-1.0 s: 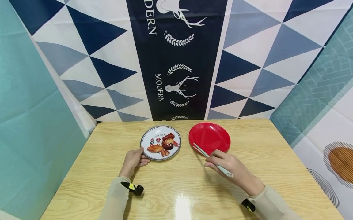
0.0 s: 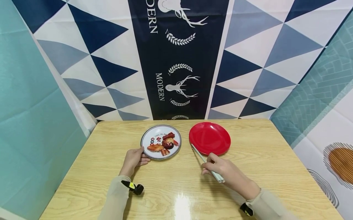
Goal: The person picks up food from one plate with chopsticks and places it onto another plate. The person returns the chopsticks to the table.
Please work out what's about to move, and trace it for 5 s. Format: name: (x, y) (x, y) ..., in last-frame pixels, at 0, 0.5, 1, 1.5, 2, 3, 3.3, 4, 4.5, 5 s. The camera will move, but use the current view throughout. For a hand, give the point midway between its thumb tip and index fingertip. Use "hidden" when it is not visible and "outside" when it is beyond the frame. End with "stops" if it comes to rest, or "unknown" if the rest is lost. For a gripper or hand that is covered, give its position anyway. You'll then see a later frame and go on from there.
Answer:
pair of pale green chopsticks: (207, 163) (205, 168) (203, 172) (201, 173) (201, 176) (197, 179) (196, 178) (193, 178) stops
right hand: (206, 173) (205, 177) (207, 177) (208, 178) (206, 181) (203, 185) (202, 185) (199, 186) stops

